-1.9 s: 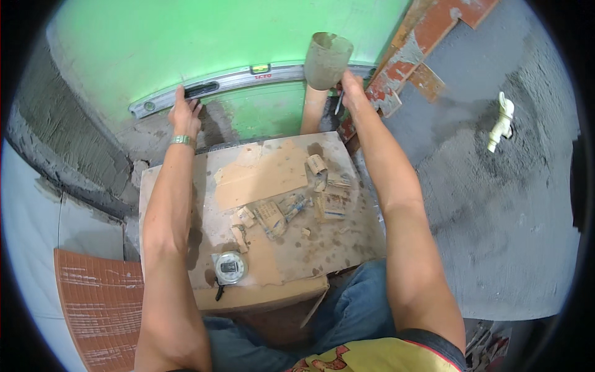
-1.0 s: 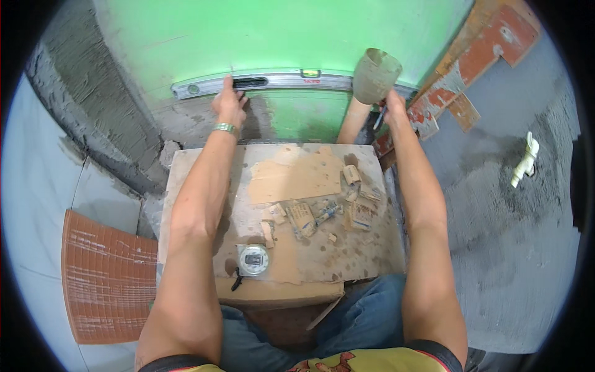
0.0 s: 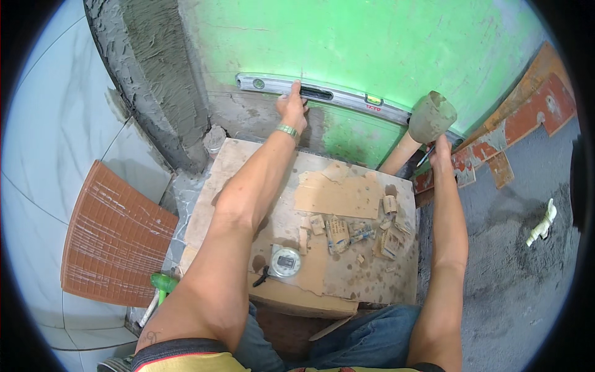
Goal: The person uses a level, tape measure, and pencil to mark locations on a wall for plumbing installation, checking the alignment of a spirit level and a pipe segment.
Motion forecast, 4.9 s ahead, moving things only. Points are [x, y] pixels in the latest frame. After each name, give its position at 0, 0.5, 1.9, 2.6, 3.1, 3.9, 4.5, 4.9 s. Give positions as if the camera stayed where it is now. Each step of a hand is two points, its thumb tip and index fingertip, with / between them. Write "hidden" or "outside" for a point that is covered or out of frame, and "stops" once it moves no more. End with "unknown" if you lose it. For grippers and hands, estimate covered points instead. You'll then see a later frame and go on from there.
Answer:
blue pencil: [425, 157] [423, 155] [430, 165] [464, 113] [459, 113] [451, 112] stops
right hand: [437, 125]/[432, 131] [435, 121]/[430, 131] [434, 136]/[428, 139] [472, 114]/[473, 116] [469, 124]/[469, 125] [452, 118]/[456, 119] [449, 120]/[445, 119] [469, 122]/[466, 117]

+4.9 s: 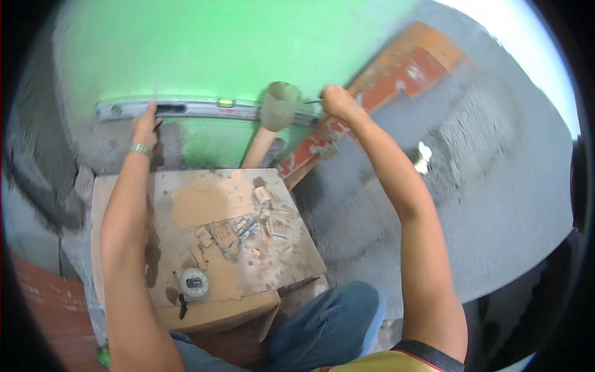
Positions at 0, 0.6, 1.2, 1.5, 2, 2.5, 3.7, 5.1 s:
silver spirit level: [226, 109] [221, 107] [239, 107] [242, 107] [242, 107] [240, 108] [240, 107] [225, 106]
blue pencil: [314, 101] [286, 95] [247, 88] [247, 90] [248, 93] [248, 96] [139, 96] [213, 96]
left hand: [162, 99]/[162, 105] [160, 102]/[160, 110] [169, 97]/[168, 105] [175, 97]/[172, 109] stops
right hand: [333, 105]/[330, 101] [320, 115]/[317, 112] [269, 89]/[266, 86] [286, 85]/[284, 83] [279, 94]/[278, 92] [263, 93]/[261, 95] [155, 104]/[146, 95] [229, 104]/[228, 104]

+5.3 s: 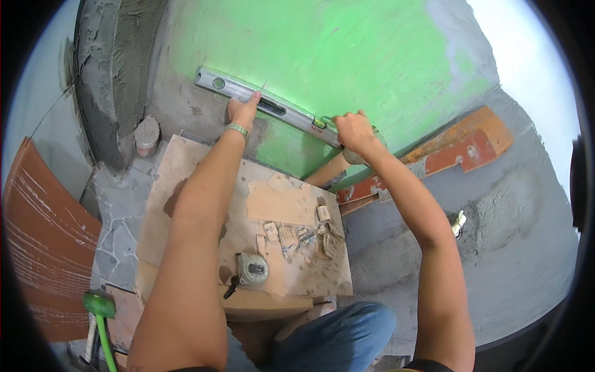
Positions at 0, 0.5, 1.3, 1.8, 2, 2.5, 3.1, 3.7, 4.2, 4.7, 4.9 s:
silver spirit level: [317, 128] [322, 129] [319, 128] [314, 128] [307, 120] [310, 123] [315, 126] [319, 124] [321, 125] [312, 129] [321, 126]
blue pencil: [329, 119] [335, 126] [326, 115] [423, 163] [415, 163] hidden hidden [390, 131] [318, 152] [58, 255] hidden
cement-stained cut plastic bottle funnel: [364, 149] [364, 149] [364, 149] [364, 149] [364, 149] [364, 149] [364, 149] [369, 143] [318, 96] [73, 257] hidden
left hand: [260, 95]/[249, 100] [266, 94]/[251, 101] [262, 93]/[247, 102] [256, 91]/[248, 97] [252, 87]/[248, 95] [253, 88]/[248, 96] [258, 91]/[249, 98] [258, 88]/[253, 95] [293, 88]/[279, 91] [287, 88]/[277, 95] [291, 86]/[281, 94]
right hand: [343, 130]/[341, 127] [346, 134]/[344, 132] [342, 124]/[336, 120] [420, 166]/[422, 158] [412, 164]/[411, 158] [396, 143]/[394, 142] [393, 154]/[391, 153] [386, 147]/[388, 142] [372, 90]/[365, 75] [79, 274]/[75, 269] unknown

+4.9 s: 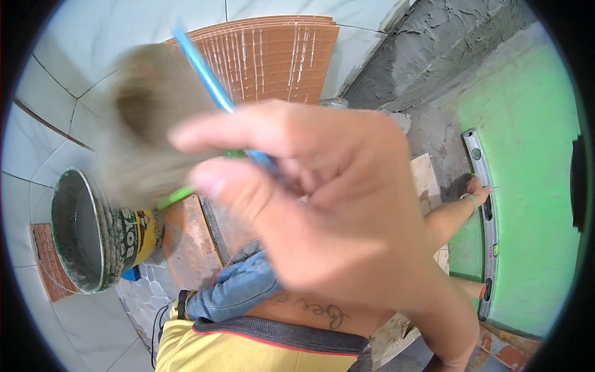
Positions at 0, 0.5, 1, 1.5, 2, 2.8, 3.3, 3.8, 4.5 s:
silver spirit level: [490, 247] [489, 244] [485, 246] [483, 248] [484, 242] [485, 247] [482, 242] [490, 214] [427, 225]
blue pencil: [219, 96] [504, 236] [506, 313] hidden hidden hidden [529, 307] hidden hidden
left hand: [500, 200]/[490, 198] [496, 196]/[487, 197] [483, 183]/[473, 181] [482, 182]/[470, 181] [480, 179]/[468, 178] [485, 185]/[470, 182] [483, 181]/[476, 184] [494, 147]/[484, 147] [441, 131]/[432, 138]
right hand: [248, 169]/[233, 159] [487, 282]/[491, 259] [503, 322]/[505, 320] [492, 319]/[493, 318] [491, 312]/[491, 312] [497, 274]/[497, 277] [523, 321]/[524, 314] unknown

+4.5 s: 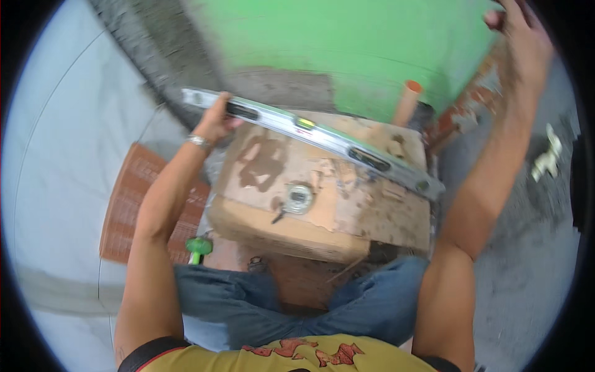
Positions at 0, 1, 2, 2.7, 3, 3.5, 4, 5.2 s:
silver spirit level: [303, 129] [316, 151] stops
blue pencil: hidden outside [391, 1] outside outside outside outside outside
tape measure with green blade: [297, 197] [297, 197] [373, 35] [201, 31] [196, 2] outside [192, 4] [187, 15]
left hand: [226, 94]/[232, 101] [236, 160]/[229, 162] [369, 26]/[369, 20] [247, 2]/outside [219, 39]/[217, 44] [244, 59]/[246, 59] [258, 73]/[258, 71] [259, 73]/[254, 78]

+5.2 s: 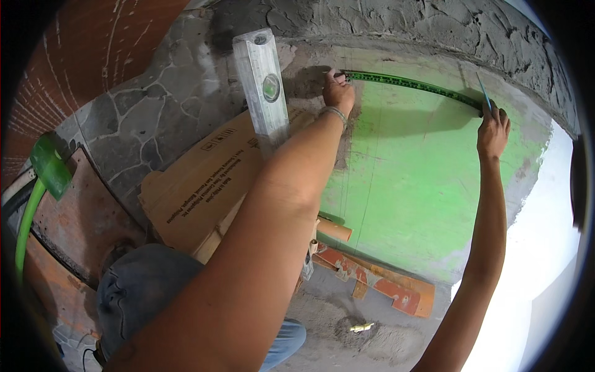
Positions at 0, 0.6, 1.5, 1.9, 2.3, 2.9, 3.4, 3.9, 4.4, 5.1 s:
blue pencil: [485, 95] [484, 89] [488, 97] [483, 86] [462, 149] [411, 236] [408, 225] [433, 219] [467, 221] hidden
tape measure with green blade: [486, 112] [485, 108] [489, 105] [488, 107] [456, 167] [394, 243] [395, 232] [462, 217] [438, 247] [407, 247]
left hand: [344, 84]/[333, 69] [344, 84]/[331, 69] [329, 78]/[326, 67] [339, 90]/[332, 71] [348, 85]/[339, 76] [432, 164]/[421, 151] [423, 242]/[406, 231] [461, 206]/[462, 201] [434, 248]/[437, 245] [404, 250]/[406, 247]
right hand: [490, 116]/[486, 99] [489, 111]/[486, 97] [488, 109]/[484, 95] [489, 111]/[485, 99] [487, 136]/[485, 129] [392, 243]/[397, 239] [416, 225]/[407, 221] [436, 221]/[431, 217] [414, 234]/[425, 218] [383, 277]/[401, 270]

